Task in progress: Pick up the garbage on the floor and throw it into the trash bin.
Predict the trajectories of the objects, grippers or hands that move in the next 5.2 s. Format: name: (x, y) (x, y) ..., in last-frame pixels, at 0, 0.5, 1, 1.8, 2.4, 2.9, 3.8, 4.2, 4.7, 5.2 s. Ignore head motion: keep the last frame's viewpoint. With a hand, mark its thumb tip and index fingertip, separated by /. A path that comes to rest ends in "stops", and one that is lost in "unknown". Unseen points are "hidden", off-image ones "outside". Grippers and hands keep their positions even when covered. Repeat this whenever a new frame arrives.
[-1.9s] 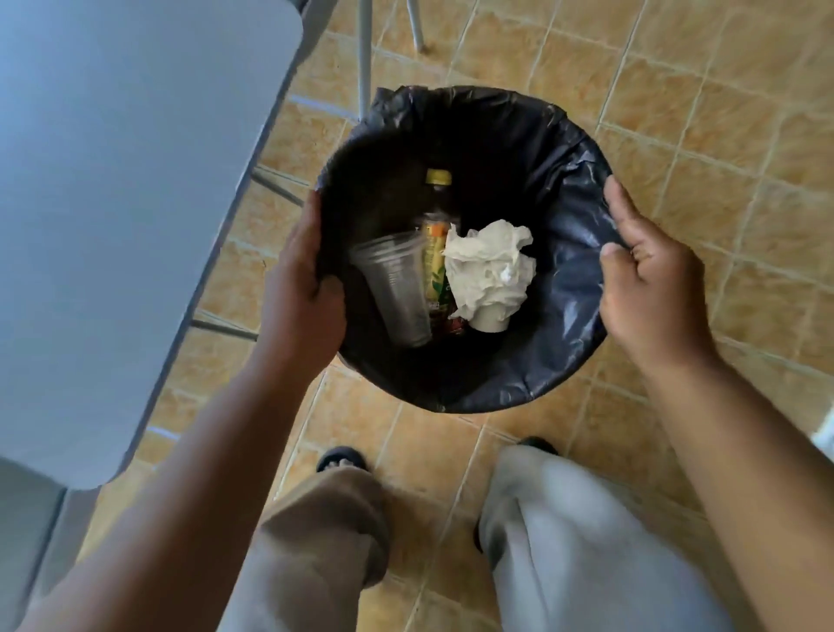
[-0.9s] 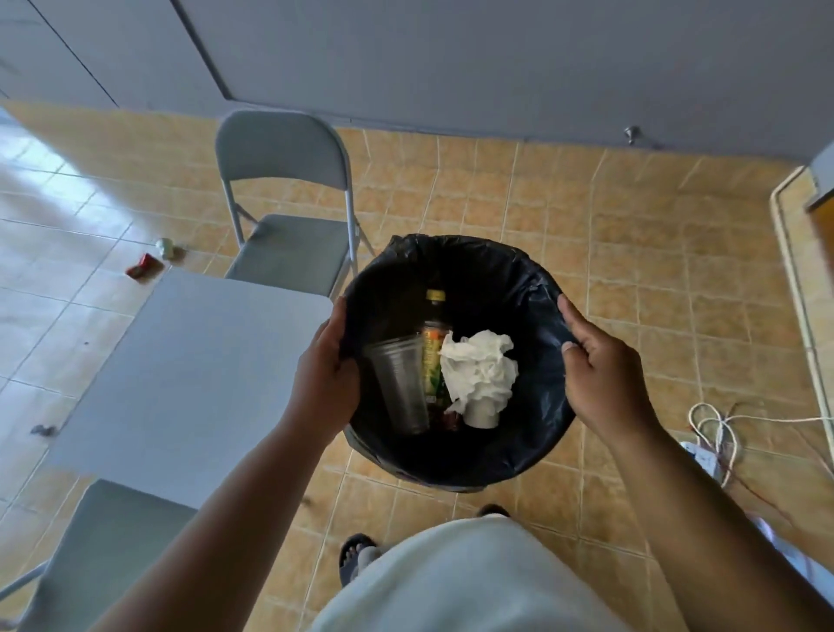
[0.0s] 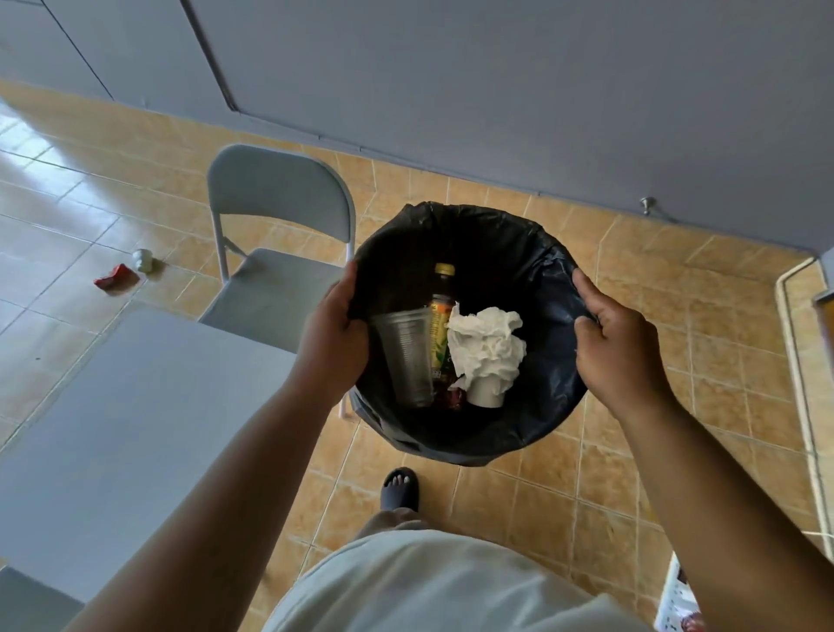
trash bin with black liner: (467, 332) (458, 196) (484, 102) (370, 20) outside outside outside outside (18, 0) outside
left hand: (350, 321)/(368, 264) (362, 193)/(373, 142) (404, 108)/(399, 64) (311, 39)/(298, 2) (266, 30)/(244, 3) (252, 8)/outside (116, 1)/outside (70, 17)/(25, 5) (32, 45)/outside outside
right hand: (588, 319)/(579, 268) (559, 184)/(553, 144) (560, 83)/(549, 55) (427, 1)/outside outside outside outside outside (20, 2)/outside outside

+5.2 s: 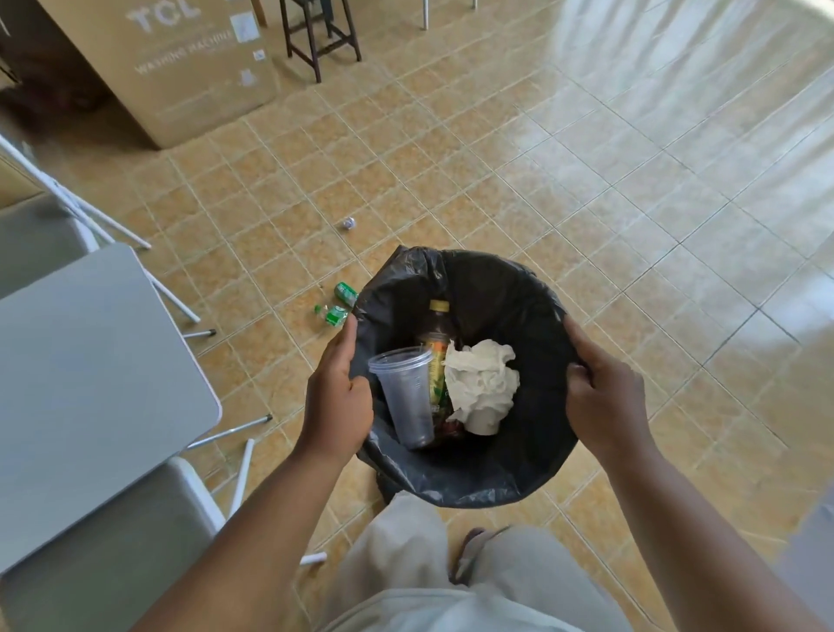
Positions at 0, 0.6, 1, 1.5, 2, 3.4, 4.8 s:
trash bin with black liner: (464, 375) (442, 347) (428, 341) (434, 315) stops
red soda can: (482, 359) (482, 359) (482, 359) (482, 359) (482, 359) (484, 356) (440, 316)
left hand: (353, 377)/(350, 310) (369, 371)/(359, 326) (381, 355)/(373, 328) (392, 320)/(387, 298) (396, 313)/(387, 294) (453, 364)/(455, 334) (453, 365)/(455, 334)
right hand: (580, 372)/(568, 317) (513, 333)/(498, 303) (477, 332)/(466, 312) (476, 303)/(464, 286) (475, 300)/(467, 284) (476, 355)/(486, 349) (489, 295)/(483, 293)

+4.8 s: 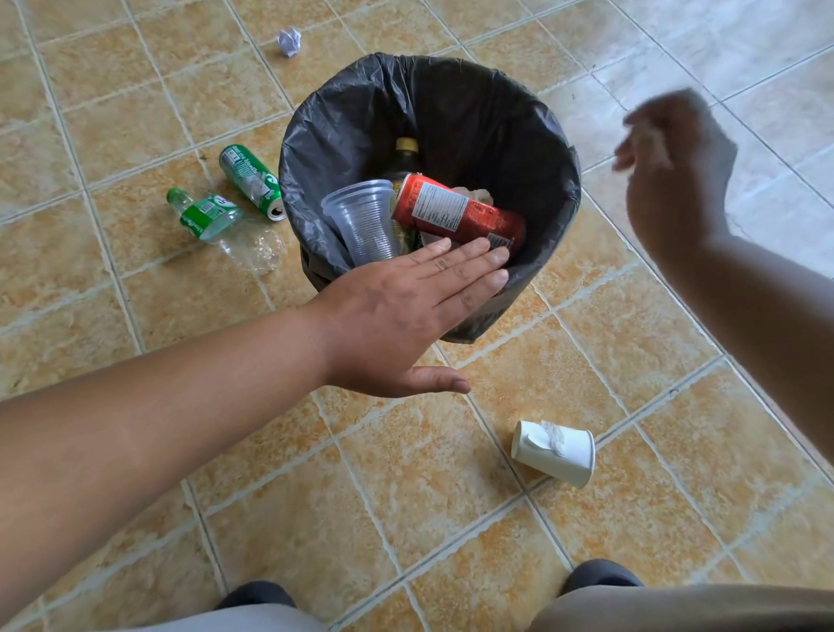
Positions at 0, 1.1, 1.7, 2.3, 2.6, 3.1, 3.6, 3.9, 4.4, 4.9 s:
white paper cup: (554, 452) (617, 140) (464, 178) (469, 177) (469, 160) stops
left hand: (476, 378)/(498, 262) (476, 379)/(500, 260) (474, 380)/(499, 262) (425, 286)/(483, 258) (396, 261)/(455, 240) (379, 231)/(421, 193) (391, 246)/(384, 172) (317, 235)/(282, 151) (241, 226)/(202, 240) (257, 256)/(252, 265)
right hand: (649, 131)/(624, 121) (600, 146)/(640, 72) (476, 156)/(484, 109) (513, 170)/(506, 145) (500, 162)/(502, 139) (488, 157)/(494, 134) (412, 271)/(418, 188) (407, 292)/(401, 207) stops

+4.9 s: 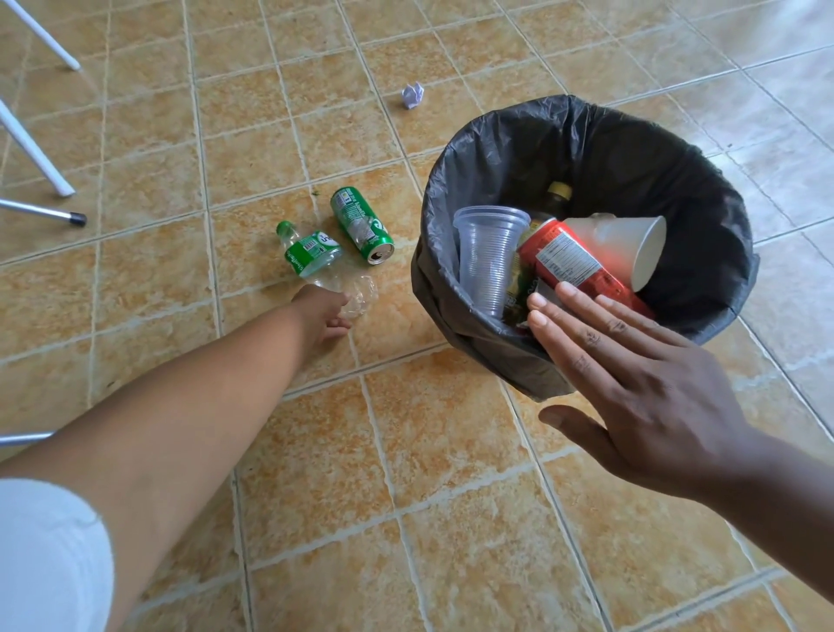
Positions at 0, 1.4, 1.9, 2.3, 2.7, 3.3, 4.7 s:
red soda can: (577, 270) (577, 270) (577, 270) (577, 270) (577, 270) (577, 270) (603, 299)
white paper cup: (620, 249) (620, 249) (620, 249) (620, 249) (620, 249) (620, 249) (649, 262)
clear plastic bottle with green label: (325, 267) (560, 233) (560, 233) (560, 233) (560, 233) (560, 233) (569, 234)
green Sprite can: (362, 224) (362, 224) (364, 222) (354, 232) (373, 259) (473, 23) (512, 184)
left hand: (351, 298)/(342, 305) (409, 167)/(413, 156) (386, 250)/(371, 215) (378, 266)/(375, 243) (364, 284)/(354, 264) (429, 96)/(412, 34) (441, 179)/(440, 142)
right hand: (541, 399)/(544, 304) (534, 390)/(541, 298) (532, 393)/(544, 303) (528, 394)/(540, 302) (530, 389)/(540, 303) (531, 398)/(538, 301) (744, 241)/(723, 228)

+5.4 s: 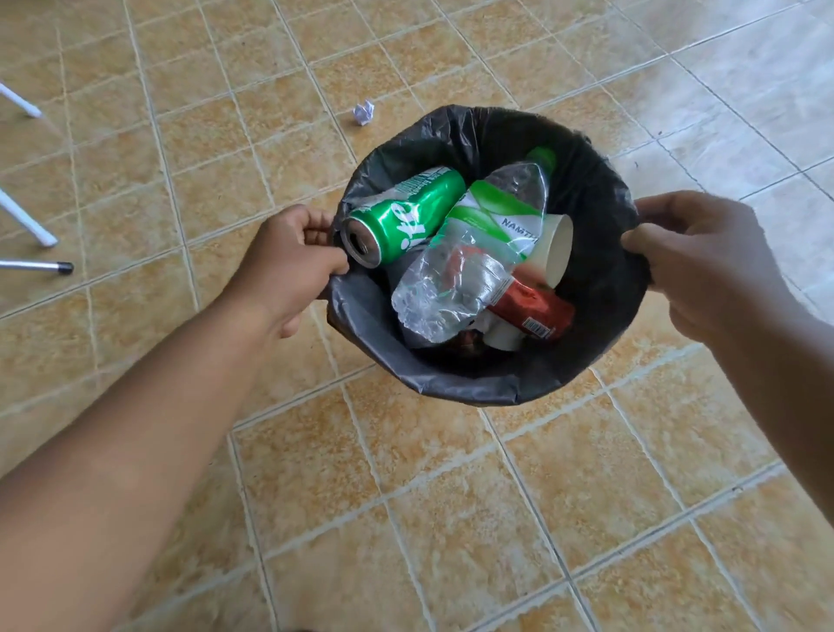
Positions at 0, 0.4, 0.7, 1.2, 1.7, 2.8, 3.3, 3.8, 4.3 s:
trash bin with black liner: (487, 255) hidden hidden hidden outside outside outside outside outside
red soda can: (517, 300) hidden hidden hidden outside outside outside outside outside
white paper cup: (546, 250) outside hidden hidden outside outside outside outside outside
clear plastic bottle with green label: (472, 249) outside hidden hidden outside outside outside outside outside
green Sprite can: (403, 216) outside hidden hidden outside outside outside outside outside

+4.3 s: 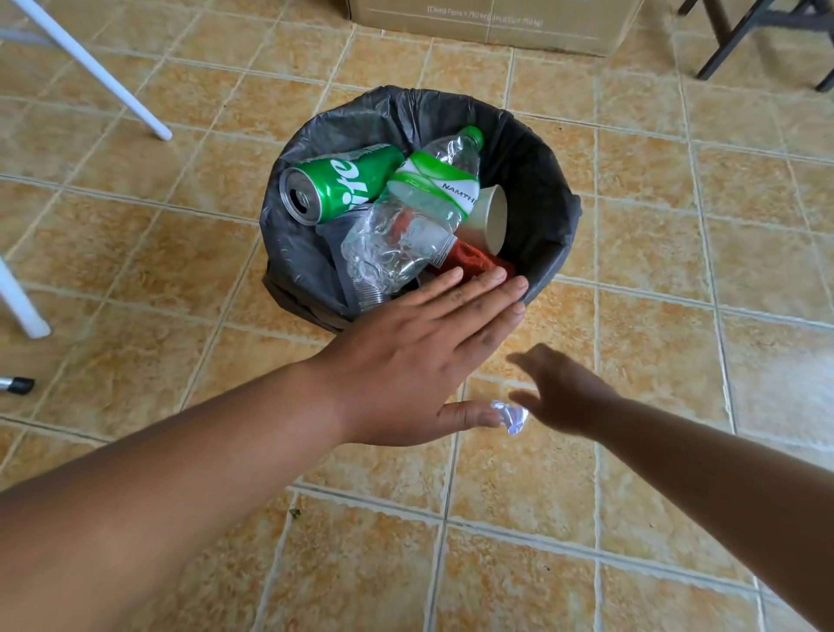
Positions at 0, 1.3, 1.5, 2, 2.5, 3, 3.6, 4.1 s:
red soda can: (463, 257) (463, 257) (463, 257) (463, 257) (454, 260) (449, 247) hidden hidden
left hand: (505, 407)/(516, 293) (497, 413)/(518, 293) (495, 413)/(514, 296) (284, 181)/(259, 133) (281, 206)/(291, 205) (270, 242)/(271, 212) unknown
right hand: (512, 392)/(507, 352) (519, 212)/(504, 200) (529, 217)/(519, 188) (532, 224)/(527, 184) (556, 196)/(559, 163) (558, 216)/(549, 191) unknown

